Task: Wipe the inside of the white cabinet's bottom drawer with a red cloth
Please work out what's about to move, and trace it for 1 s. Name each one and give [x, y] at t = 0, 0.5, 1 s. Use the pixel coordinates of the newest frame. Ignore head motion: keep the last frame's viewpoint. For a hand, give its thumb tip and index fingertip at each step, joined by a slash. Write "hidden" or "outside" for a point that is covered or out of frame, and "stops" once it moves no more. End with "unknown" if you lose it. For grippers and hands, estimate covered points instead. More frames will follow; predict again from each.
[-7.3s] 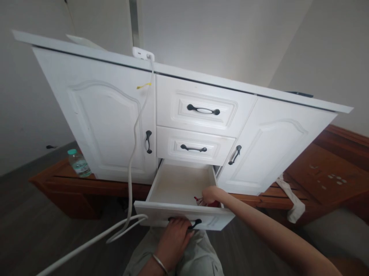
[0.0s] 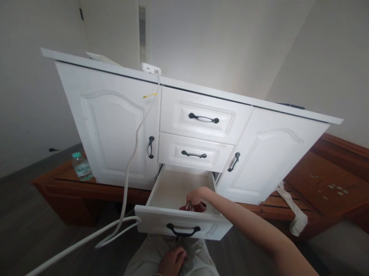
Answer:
red cloth: [194, 207] [204, 192] [200, 195]
left hand: [184, 252]/[186, 260] [184, 251]/[185, 259] [193, 249]/[194, 240]
right hand: [197, 203]/[191, 207] [203, 194]/[200, 193] [213, 193]/[205, 189]

